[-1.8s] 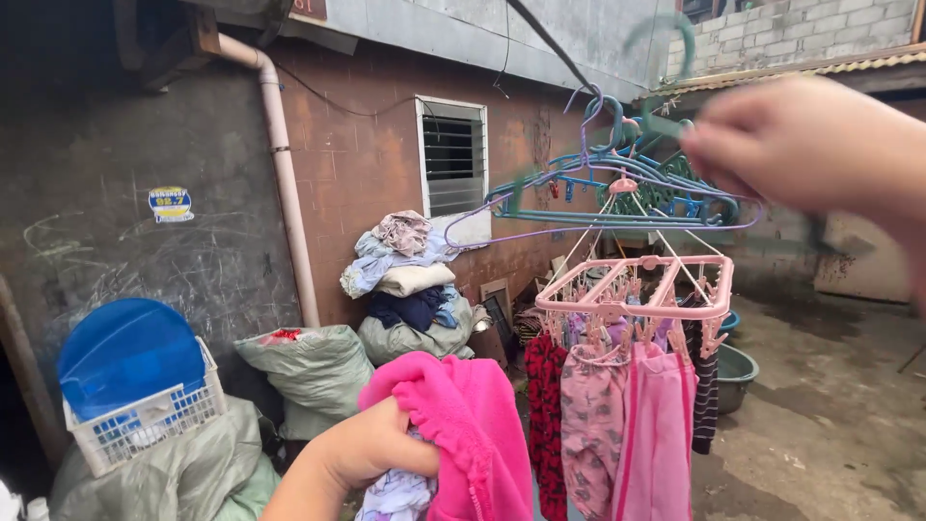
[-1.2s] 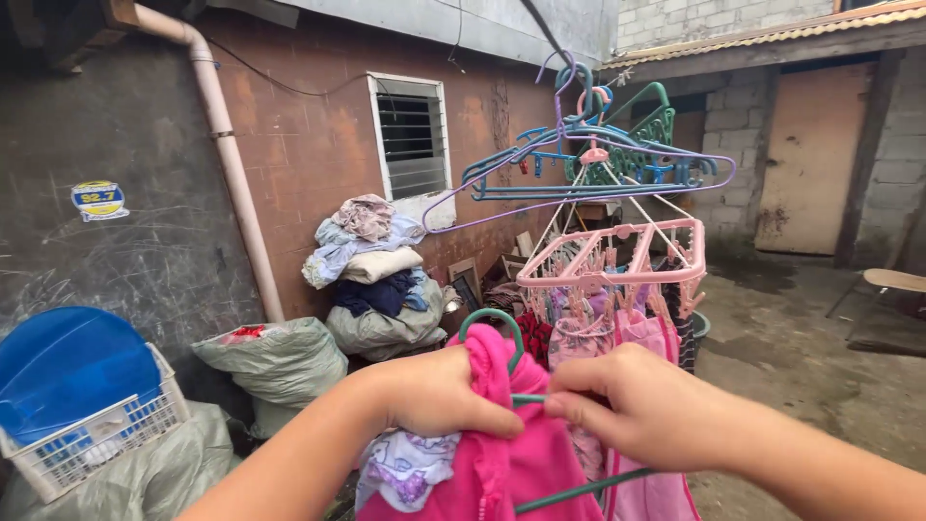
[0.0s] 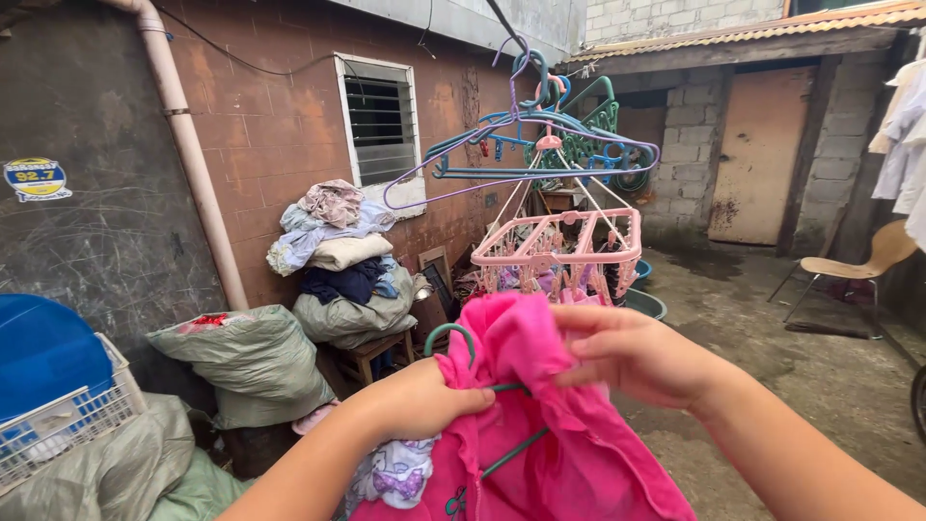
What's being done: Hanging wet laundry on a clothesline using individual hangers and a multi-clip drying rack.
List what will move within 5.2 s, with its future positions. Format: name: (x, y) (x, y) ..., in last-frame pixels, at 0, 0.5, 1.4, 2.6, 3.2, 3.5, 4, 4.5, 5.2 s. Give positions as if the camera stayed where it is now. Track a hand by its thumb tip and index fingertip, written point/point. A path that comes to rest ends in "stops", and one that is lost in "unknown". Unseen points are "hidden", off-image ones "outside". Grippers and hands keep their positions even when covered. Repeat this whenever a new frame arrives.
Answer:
lavender cat-print pants: (394, 472) (397, 427) (427, 468) hidden (456, 478) (506, 493) (511, 491) (493, 508) (476, 507)
pink butterfly jacket: (535, 427) (572, 413) (569, 392) (566, 493) (585, 483) (617, 471) (624, 480) (628, 496) (603, 503)
green plastic hanger: (485, 405) (569, 319) (517, 272) hidden hidden hidden hidden hidden hidden
left hand: (492, 395)/(482, 410) (496, 364)/(470, 345) (519, 293)/(499, 318) unknown
right hand: (572, 354)/(532, 315) (654, 329)/(683, 333) (650, 374)/(662, 386) (559, 426)/(545, 417) (612, 404)/(582, 394) (633, 381)/(608, 369) (652, 391)/(625, 382) (628, 408)/(634, 434) (616, 417)/(618, 433)

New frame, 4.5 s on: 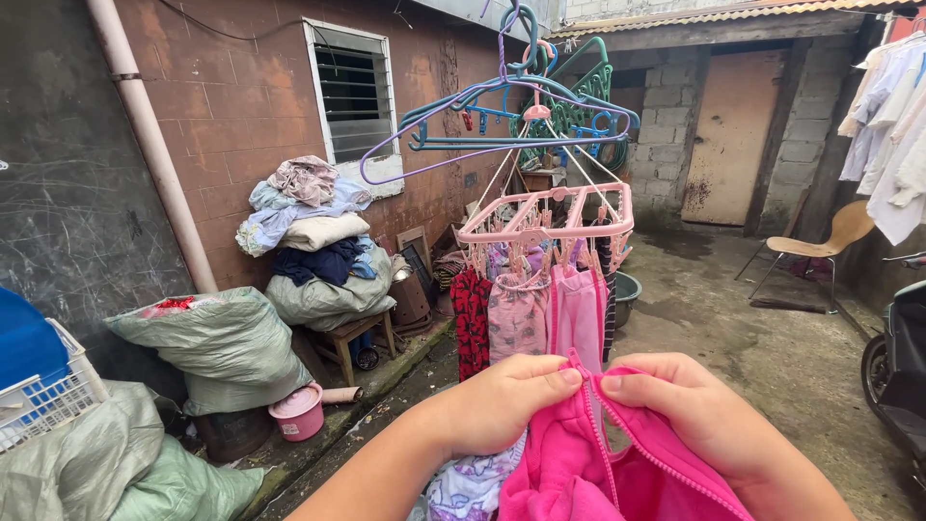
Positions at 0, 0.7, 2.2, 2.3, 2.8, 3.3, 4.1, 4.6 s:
lavender cat-print pants: (466, 488) (448, 487) (440, 436) (458, 466) hidden hidden (406, 407) (366, 471)
pink butterfly jacket: (600, 470) (576, 478) (598, 481) (594, 419) (583, 490) (553, 493) (516, 466) (518, 447)
green plastic hanger: hidden hidden hidden hidden hidden hidden (457, 472) (510, 323)
left hand: (580, 375)/(573, 408) (585, 415)/(581, 441) (561, 412)/(574, 396) (618, 482)/(603, 486) (576, 497)/(563, 487) (558, 511)/outside (520, 351)/(506, 388) (498, 388)/(491, 386)
right hand: (602, 384)/(607, 409) (590, 392)/(592, 408) (587, 374)/(587, 391) (611, 347)/(611, 368) (588, 477)/(566, 408) outside/(592, 518) (573, 427)/(559, 395) (621, 335)/(663, 312)

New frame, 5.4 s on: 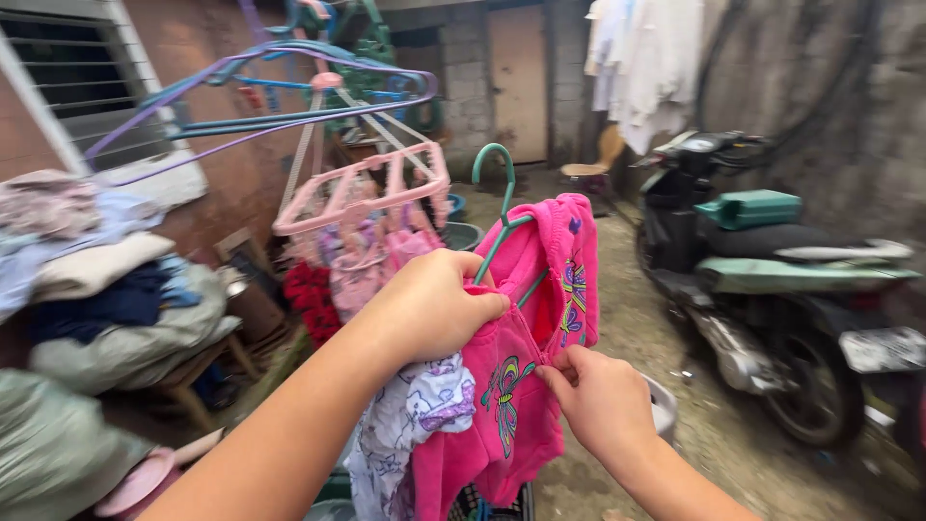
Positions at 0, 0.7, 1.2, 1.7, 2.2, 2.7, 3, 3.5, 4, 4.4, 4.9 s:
lavender cat-print pants: (405, 427) (758, 474) outside outside hidden hidden hidden hidden hidden hidden hidden
pink butterfly jacket: (514, 362) (915, 389) outside hidden hidden hidden hidden hidden hidden hidden hidden
green plastic hanger: (506, 239) outside outside hidden hidden hidden hidden hidden hidden hidden hidden
left hand: (505, 303)/(474, 315) outside/(919, 366) outside unknown
right hand: (540, 373)/(561, 383) (915, 433)/(909, 432) outside unknown

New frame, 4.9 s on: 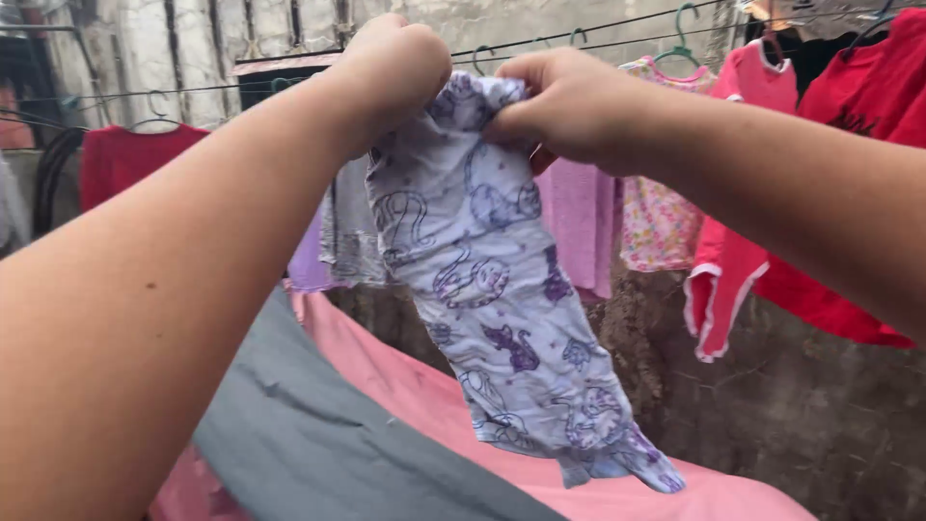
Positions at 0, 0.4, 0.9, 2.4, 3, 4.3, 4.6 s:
lavender cat-print pants: (499, 282) outside outside outside outside outside outside
left hand: (424, 85)/(422, 63) outside unknown
right hand: (493, 138)/(487, 126) (47, 164)/(24, 144) outside unknown

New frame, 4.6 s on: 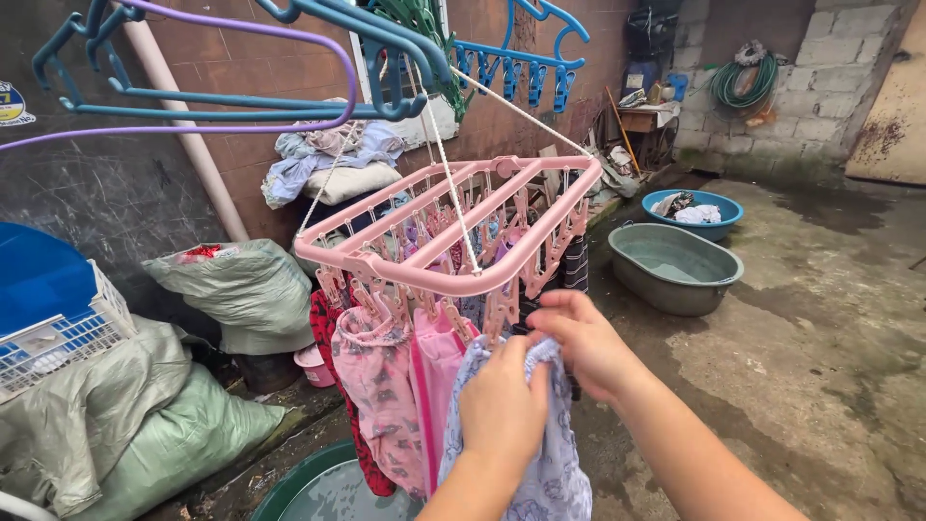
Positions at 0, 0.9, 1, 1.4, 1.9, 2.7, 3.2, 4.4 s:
lavender cat-print pants: (535, 449) (478, 452) (485, 456) (513, 446) (528, 403) stops
pink multi-clip drying rack: (456, 221) (463, 214) (471, 216) (484, 210) hidden hidden hidden (385, 216)
left hand: (540, 365)/(538, 339) (490, 354)/(493, 338) (491, 351)/(491, 336) (507, 346)/(492, 320) outside outside outside outside
right hand: (535, 320)/(540, 302) (495, 294)/(489, 275) (494, 299)/(490, 282) (490, 314)/(504, 274) outside outside outside outside/(221, 516)

